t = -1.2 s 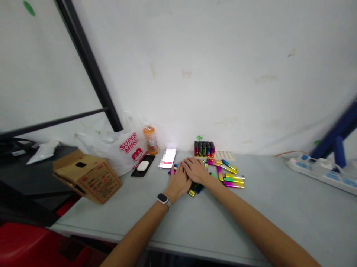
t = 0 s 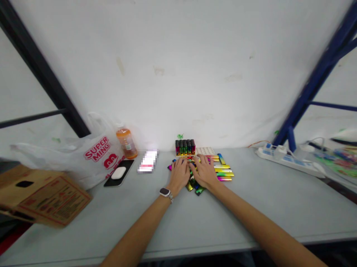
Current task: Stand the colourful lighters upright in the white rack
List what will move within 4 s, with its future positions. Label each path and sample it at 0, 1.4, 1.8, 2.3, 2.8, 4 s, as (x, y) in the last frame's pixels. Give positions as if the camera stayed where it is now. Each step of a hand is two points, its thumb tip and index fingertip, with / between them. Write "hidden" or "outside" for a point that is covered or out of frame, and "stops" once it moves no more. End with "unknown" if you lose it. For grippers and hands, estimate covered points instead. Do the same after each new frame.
left hand: (188, 165)/(190, 163) (194, 165)/(195, 167) stops
right hand: (191, 164)/(192, 159) (209, 165)/(212, 163) (206, 161)/(209, 163) (206, 157)/(207, 158) (209, 155)/(207, 169) (210, 156)/(207, 169)

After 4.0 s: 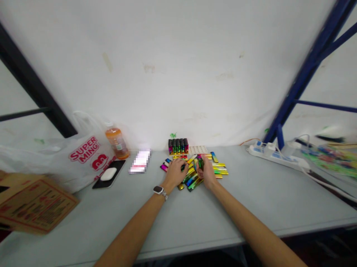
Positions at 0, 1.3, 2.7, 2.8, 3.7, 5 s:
pink and green lighter: (201, 163) (200, 162) (189, 144) stops
right hand: (201, 154)/(198, 167) (201, 154)/(197, 166) (190, 142)/(190, 141) (190, 142)/(189, 141) (193, 146)/(189, 138) (196, 160)/(199, 162)

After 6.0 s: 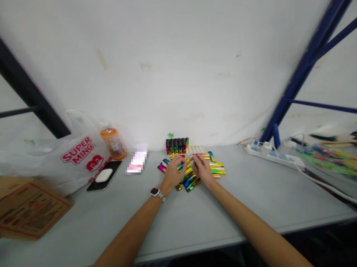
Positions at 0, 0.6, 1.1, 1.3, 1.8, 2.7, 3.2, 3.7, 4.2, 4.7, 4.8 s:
blue and gold lighter: (196, 163) (198, 164) (198, 165) (198, 165) (197, 164) (197, 163) (194, 159) (190, 145) (187, 143) stops
right hand: (194, 155)/(192, 161) (197, 157)/(196, 169) (198, 155)/(196, 169) (197, 155)/(196, 169) (197, 158)/(195, 168) (197, 154)/(193, 161) (193, 158)/(194, 155) (189, 143)/(190, 141) (189, 142)/(188, 138) (191, 147)/(187, 139) (192, 148)/(188, 138)

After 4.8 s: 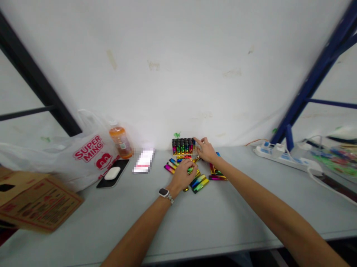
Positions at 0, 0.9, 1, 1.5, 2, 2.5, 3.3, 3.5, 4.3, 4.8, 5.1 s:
gold rainbow lighter: hidden (197, 157) (198, 155) (207, 163) (208, 163) (207, 165) (208, 165) (207, 165) (203, 164) (198, 149) (194, 145)
left hand: (196, 167)/(196, 171) (188, 161)/(189, 165) (189, 161)/(189, 165) (189, 161)/(190, 166) (190, 162)/(191, 166) stops
right hand: (198, 148)/(194, 138) (198, 159)/(198, 160) (198, 156)/(198, 157) (203, 153)/(201, 157) (206, 155)/(206, 169) (205, 158)/(204, 170) (206, 158)/(205, 170) (206, 158)/(204, 171) (200, 159)/(201, 160) (198, 146)/(199, 144) (195, 143)/(195, 141)

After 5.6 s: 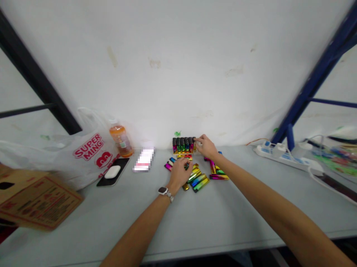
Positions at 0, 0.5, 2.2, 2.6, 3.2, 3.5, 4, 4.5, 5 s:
green and gold lighter: (187, 165) (182, 162) (185, 158) (194, 164) stops
left hand: (191, 162)/(192, 166) (186, 159)/(186, 163) (190, 155)/(192, 159) (191, 155)/(197, 169) (194, 157)/(195, 169) (192, 154)/(195, 170) (195, 157)/(194, 170) (193, 156)/(194, 171) (192, 156)/(197, 170)
right hand: (196, 143)/(194, 140) (200, 151)/(196, 142) (196, 164)/(198, 165) (199, 161)/(202, 170) (198, 164)/(199, 172) (198, 164)/(200, 172) (198, 165)/(202, 173) (198, 165)/(201, 173) (200, 169)/(199, 168)

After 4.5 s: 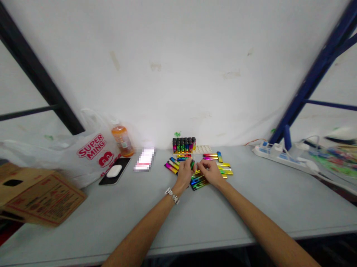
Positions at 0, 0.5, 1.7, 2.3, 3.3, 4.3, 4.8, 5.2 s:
green and gold lighter: (192, 165) (194, 165) (196, 146) stops
blue and magenta lighter: hidden hidden hidden hidden hidden (186, 156) (188, 160) (190, 163)
left hand: (192, 155)/(193, 170) (191, 155)/(196, 169) (186, 157)/(187, 160) (184, 155)/(186, 159) (188, 167)/(185, 165) (194, 158)/(189, 157) unknown
right hand: (197, 164)/(200, 172) (199, 168)/(198, 167) (195, 145)/(195, 144) (196, 145)/(195, 141) (196, 155)/(196, 154) (196, 160)/(195, 160) stops

